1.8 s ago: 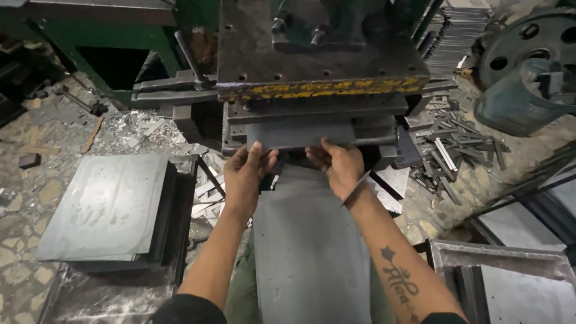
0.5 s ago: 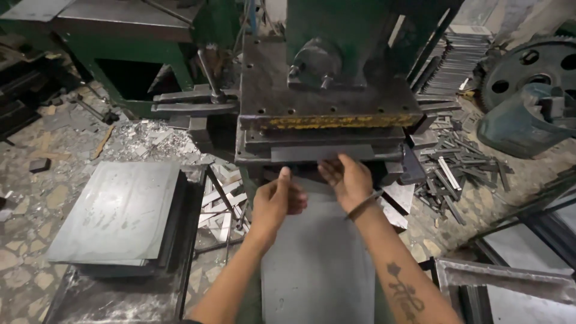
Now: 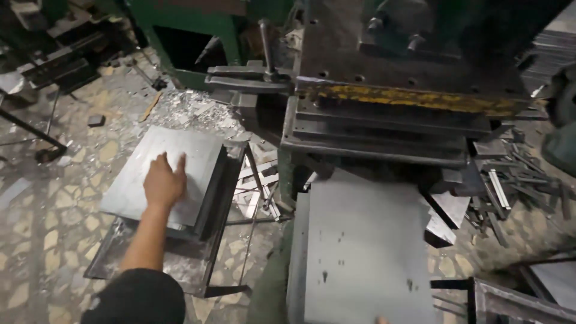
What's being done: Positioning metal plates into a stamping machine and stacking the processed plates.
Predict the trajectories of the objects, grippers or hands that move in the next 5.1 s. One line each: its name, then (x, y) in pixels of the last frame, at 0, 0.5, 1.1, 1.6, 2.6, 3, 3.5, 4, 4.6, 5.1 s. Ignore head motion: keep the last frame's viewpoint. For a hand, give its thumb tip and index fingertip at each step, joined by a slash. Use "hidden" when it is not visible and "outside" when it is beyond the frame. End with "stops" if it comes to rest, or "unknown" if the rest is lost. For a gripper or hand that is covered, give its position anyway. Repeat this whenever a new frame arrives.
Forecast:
gray metal plate: (165, 175) (157, 182) (343, 190) (366, 141) (383, 145) (384, 146) (379, 196) (355, 276) (378, 279) (374, 264)
stack of punched metal plates: (301, 257) (301, 257) (301, 257) (301, 257) (301, 257) (301, 257) (301, 257) (301, 257) (372, 270) (371, 256)
left hand: (187, 163)/(169, 159) (177, 217)/(175, 212) (287, 210)/(288, 200) (313, 144)/(312, 147) (331, 149)/(332, 155) (329, 147)/(334, 157) (234, 155)/(240, 159) (306, 221)/(301, 223) (345, 228)/(335, 216) (336, 204)/(327, 214)

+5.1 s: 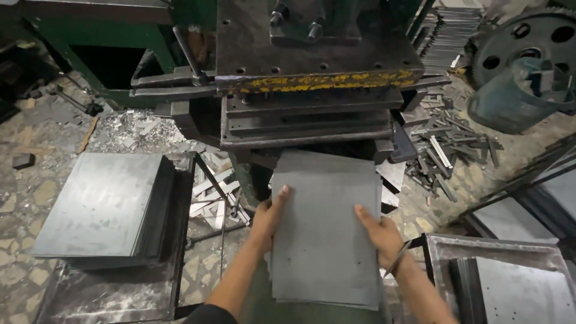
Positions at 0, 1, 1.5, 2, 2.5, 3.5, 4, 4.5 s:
gray metal plate: (324, 236) (321, 237) (301, 230) stops
gray metal plate: (101, 203) (101, 203) (101, 203) (101, 203) (91, 195) (289, 129) (301, 122) (307, 122)
stack of punched metal plates: (326, 230) (320, 231) (306, 221) stops
left hand: (284, 189)/(281, 202) (265, 181)/(262, 187) (166, 231)/(117, 217) (70, 195)/(30, 205) (132, 209)/(115, 199) (248, 147)/(252, 152) (250, 138)/(256, 140) (257, 137)/(264, 137)
right hand: (356, 205)/(358, 218) (377, 236)/(388, 222) (396, 205)/(385, 205) (382, 204)/(367, 213) (369, 230)/(359, 218) (316, 145)/(314, 152) (318, 128)/(323, 132) (328, 129)/(331, 135)

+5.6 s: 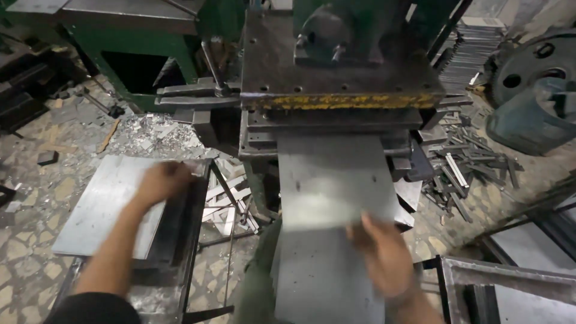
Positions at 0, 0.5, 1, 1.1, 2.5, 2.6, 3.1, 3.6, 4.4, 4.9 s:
gray metal plate: (335, 180) (334, 253) (334, 253) (334, 253) (334, 253) (334, 253) (334, 253) (334, 253) hidden hidden
gray metal plate: (112, 205) (126, 222) (184, 231) (244, 222) (318, 143) (325, 143) (332, 145) (334, 146) (329, 209) (325, 253)
gray metal plate: hidden hidden (116, 206) (116, 206) (116, 206) (116, 206) (116, 206) (116, 206) (117, 207) (96, 213)
left hand: (189, 168)/(183, 180) (178, 254)/(150, 234) (109, 257)/(119, 253) (179, 241)/(196, 238) (263, 158)/(269, 159) (265, 159)/(271, 159) (280, 158)/(281, 158) (280, 159)/(293, 168) (127, 192)/(103, 191) (119, 241)/(117, 229)

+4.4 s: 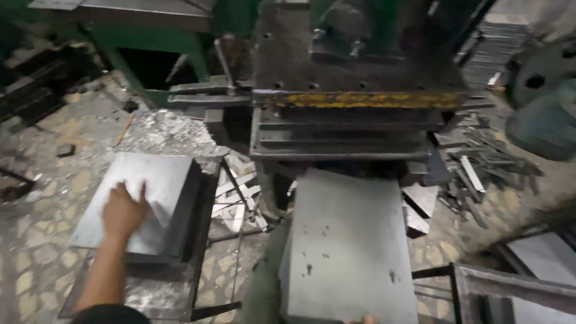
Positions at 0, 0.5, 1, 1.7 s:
gray metal plate: (345, 198) (342, 260) stops
gray metal plate: (135, 202) (114, 207) (268, 223) (331, 147)
left hand: (145, 187)/(122, 185) (137, 235)/(135, 223) (208, 254)/(218, 250) (278, 159)/(283, 161)

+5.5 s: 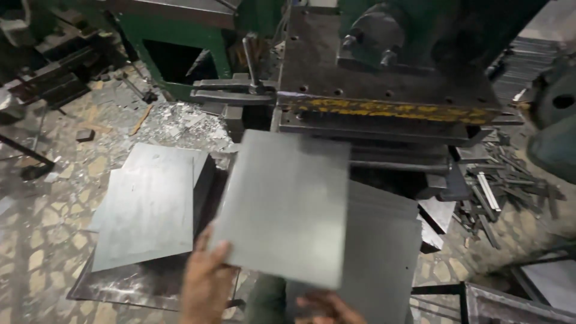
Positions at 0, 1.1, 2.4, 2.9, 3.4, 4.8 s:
gray metal plate: (284, 207) (365, 147) (363, 149) (371, 190) (387, 270) (387, 270)
gray metal plate: (146, 214) (146, 214) (142, 216) (105, 195) (304, 210) (372, 147)
left hand: (223, 247)/(225, 222) (302, 156)/(308, 160) (88, 262)/(98, 264) (21, 224)/(15, 231) (240, 265)/(243, 235) (315, 155)/(321, 161)
right hand: (320, 318)/(312, 292) (372, 156)/(370, 162) (379, 159)/(375, 161) unknown

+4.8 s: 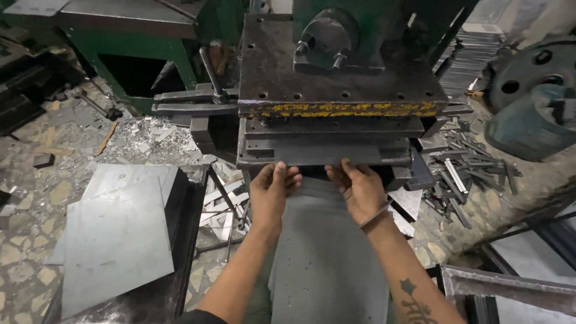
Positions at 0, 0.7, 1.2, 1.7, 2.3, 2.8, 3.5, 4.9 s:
gray metal plate: (328, 150) (329, 150) (331, 215) (332, 258) (321, 273) (321, 273) (321, 273) hidden
gray metal plate: (117, 245) (117, 245) (113, 233) (113, 236) (287, 183) (309, 156) (323, 158) hidden
gray metal plate: (121, 180) (121, 180) (121, 180) (121, 180) (121, 180) (121, 180) (121, 180) (85, 222)
left hand: (278, 163)/(285, 168) (276, 163)/(282, 178) (60, 277)/(48, 296) (44, 305)/(55, 295) (256, 203)/(261, 197) (263, 165)/(267, 167) (246, 176)/(245, 176) (153, 230)/(112, 230)
right hand: (346, 159)/(350, 167) (336, 153)/(335, 155) unknown

